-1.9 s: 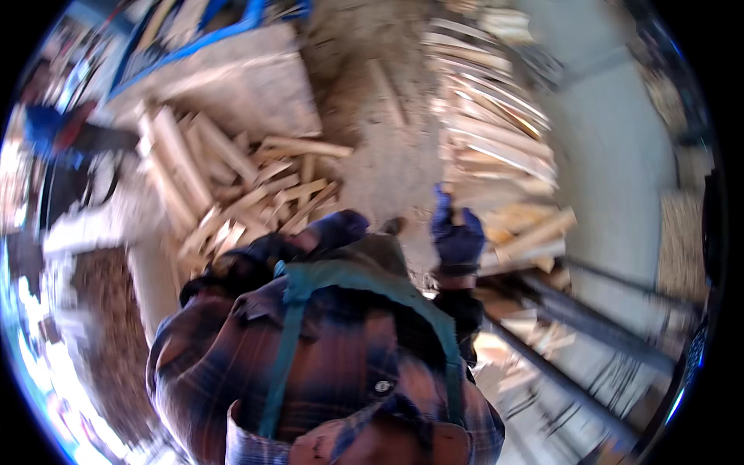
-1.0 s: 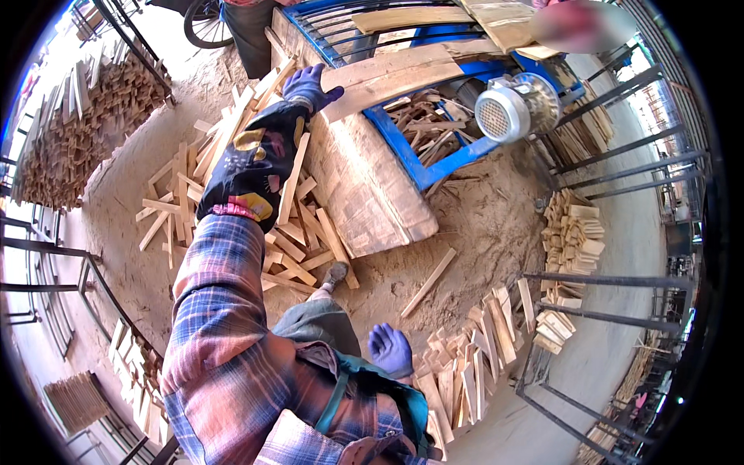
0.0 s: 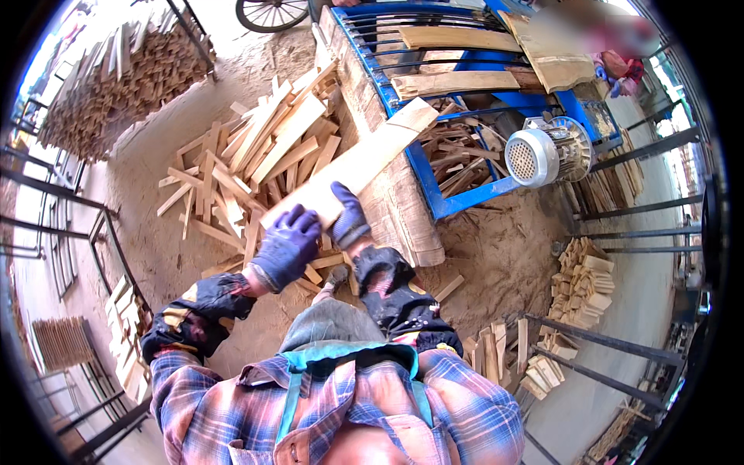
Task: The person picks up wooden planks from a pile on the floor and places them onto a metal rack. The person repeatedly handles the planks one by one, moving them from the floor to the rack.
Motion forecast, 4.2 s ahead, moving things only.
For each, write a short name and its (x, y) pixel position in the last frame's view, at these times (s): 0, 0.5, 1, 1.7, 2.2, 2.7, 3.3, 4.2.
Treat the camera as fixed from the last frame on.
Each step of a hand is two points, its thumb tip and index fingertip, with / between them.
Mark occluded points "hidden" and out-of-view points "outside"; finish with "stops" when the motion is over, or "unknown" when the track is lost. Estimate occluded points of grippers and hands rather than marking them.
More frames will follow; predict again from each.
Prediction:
pair of wide pale planks: (352, 166) (413, 229) (423, 238) (427, 363) (417, 457) hidden hidden hidden
pale wooden plank: (453, 84) (413, 86) (410, 87) (458, 356) (425, 454) hidden hidden hidden
left hand: (312, 243)/(319, 227) (360, 119)/(363, 76) (345, 101)/(357, 76) (372, 367)/(384, 335) (392, 450)/(412, 445) (368, 326)/(371, 312) (262, 304)/(256, 307) (384, 134)/(385, 94)
right hand: (336, 183)/(308, 188) (407, 258)/(400, 252) (422, 265)/(411, 262) (409, 339)/(405, 327) (394, 435)/(394, 432) (399, 373)/(397, 368) (387, 323)/(382, 320) (398, 300)/(391, 298)

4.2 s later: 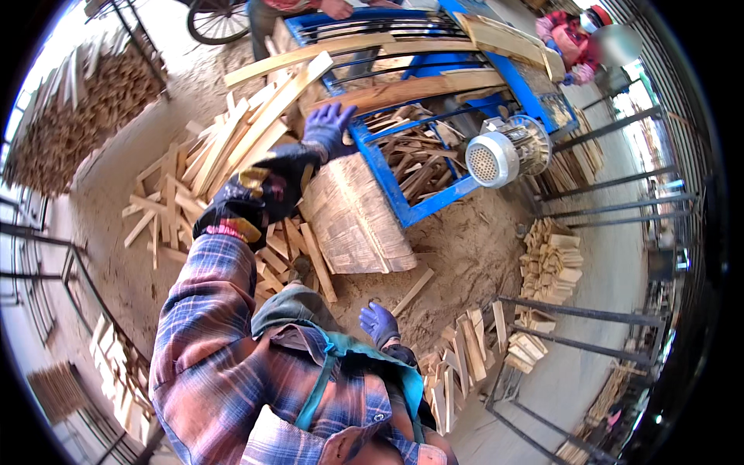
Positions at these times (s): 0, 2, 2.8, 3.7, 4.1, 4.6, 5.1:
light tan wooden plank: hidden (447, 90) (382, 114) (385, 271) (407, 253) (409, 226) (363, 116)
pale wooden plank: hidden hidden hidden (453, 80) (453, 80) (453, 80) (347, 74)
left hand: (351, 148)/(351, 109) (376, 187)/(378, 166) (331, 159)/(329, 138) (361, 289)/(362, 281) (366, 261)/(369, 253) (379, 111)/(371, 80) (330, 102)/(317, 90)
right hand: (378, 304)/(370, 303) (378, 323)/(374, 316) (368, 293)/(359, 289) (373, 312)/(375, 307) (393, 299)/(398, 292) (388, 275)/(393, 270) (359, 138)/(347, 139)

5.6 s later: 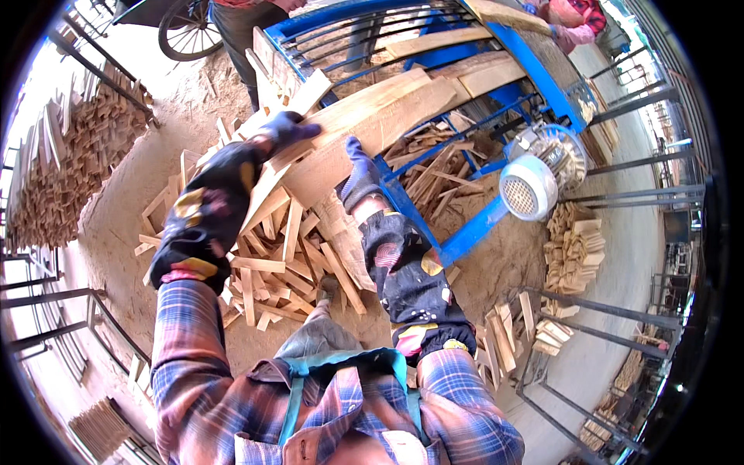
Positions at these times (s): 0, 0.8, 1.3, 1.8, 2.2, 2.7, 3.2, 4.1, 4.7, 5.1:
light tan wooden plank: (370, 139) (418, 267) (424, 263) (404, 261) (331, 315) (230, 386) outside hidden hidden hidden
pale wooden plank: (352, 110) (375, 219) (394, 259) (304, 343) (236, 385) outside hidden hidden hidden hidden
pale wooden plank: hidden hidden hidden hidden hidden hidden hidden (364, 149) (350, 148) (346, 163)
left hand: (321, 132)/(308, 128) (334, 250)/(332, 247) (375, 280)/(371, 278) (321, 342)/(320, 336) (248, 374)/(252, 374) (193, 434)/(195, 433) (228, 462)/(225, 454) (254, 345)/(258, 337) (239, 378)/(244, 372) (214, 335)/(217, 327)
right hand: (356, 138)/(342, 139) (397, 302)/(394, 297) (400, 294)/(400, 285) (411, 306)/(418, 297) (393, 317)/(393, 303) (275, 373)/(270, 360) (215, 455)/(217, 446) (308, 275)/(299, 288) (325, 151)/(317, 151) (315, 178)/(313, 178)

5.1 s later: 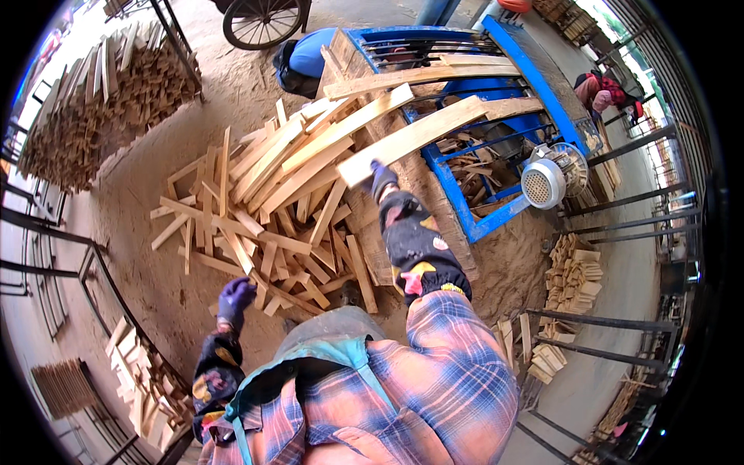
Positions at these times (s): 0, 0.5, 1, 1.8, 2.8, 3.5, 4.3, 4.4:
pale wooden plank: (413, 138) (274, 259) (225, 373) hidden hidden hidden hidden hidden
short brownish plank: (511, 108) (511, 108) (511, 108) (511, 108) (511, 108) (436, 141) (362, 235) (359, 253)
left hand: (244, 284)/(247, 279) (245, 284)/(259, 285) (234, 358)/(245, 352) (250, 378)/(251, 374) (293, 344)/(294, 342) (294, 308)/(298, 309) (342, 265)/(343, 255) (325, 280)/(328, 270)
right hand: (373, 157)/(369, 159) (263, 286)/(266, 294) (260, 323)/(262, 333) (266, 300)/(268, 307) (486, 120)/(499, 108) (446, 174)/(441, 150) (352, 281)/(366, 267) (350, 281)/(356, 272)

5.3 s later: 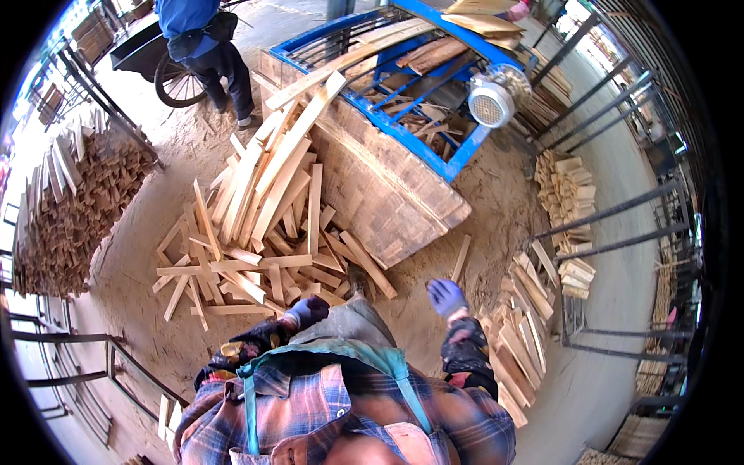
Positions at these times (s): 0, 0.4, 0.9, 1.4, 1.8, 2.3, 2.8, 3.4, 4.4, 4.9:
reddish bark-covered plank: (438, 55) (438, 55) (435, 50) (428, 57) (344, 136) (304, 249) (292, 309) hidden hidden hidden
long yellowish plank: (299, 128) (299, 128) (299, 128) (299, 128) (299, 128) (299, 128) (299, 128) (299, 128) (305, 134) (322, 141)
left hand: (326, 313)/(327, 310) (319, 279)/(318, 276) (301, 341)/(304, 342) (323, 307)/(327, 310) (339, 205)/(350, 209) (308, 272)/(306, 264) (299, 319)/(299, 320) (315, 327)/(316, 329) (302, 319)/(307, 320) (298, 102)/(291, 80)
right hand: (445, 286)/(437, 283) (394, 119)/(389, 121) (406, 73)/(414, 60) (400, 76)/(402, 71) (357, 173)/(354, 162) (353, 265)/(353, 265) (307, 317)/(299, 324) (495, 333)/(490, 328) (318, 113)/(321, 117) (321, 138)/(322, 144)

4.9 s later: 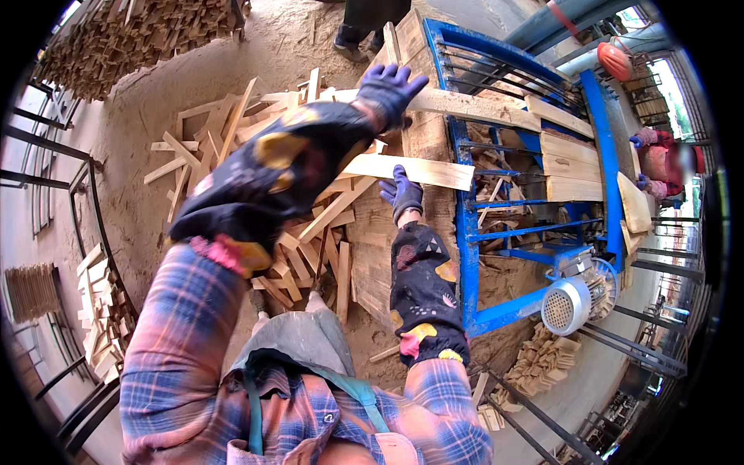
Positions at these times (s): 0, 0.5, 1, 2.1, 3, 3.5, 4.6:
long narrow plank: (465, 106) (325, 84) (300, 109) (364, 83) (260, 118) (260, 118) hidden
long yellowish plank: (395, 169) (383, 164) (387, 137) hidden hidden hidden hidden
bunch of pale planks: (571, 166) (571, 166) (571, 166) (478, 134) (262, 235) (288, 255) hidden
left hand: (405, 118)/(419, 84) (257, 159)/(253, 133) (226, 179)/(222, 153) (398, 105)/(392, 113) (258, 262)/(253, 247) (274, 289)/(288, 270) (115, 347)/(117, 349)
right hand: (397, 165)/(394, 168) (403, 162)/(394, 164) (380, 183)/(369, 183) (431, 144)/(414, 137) (283, 239)/(269, 244) (292, 280)/(283, 276) (218, 301)/(216, 304)

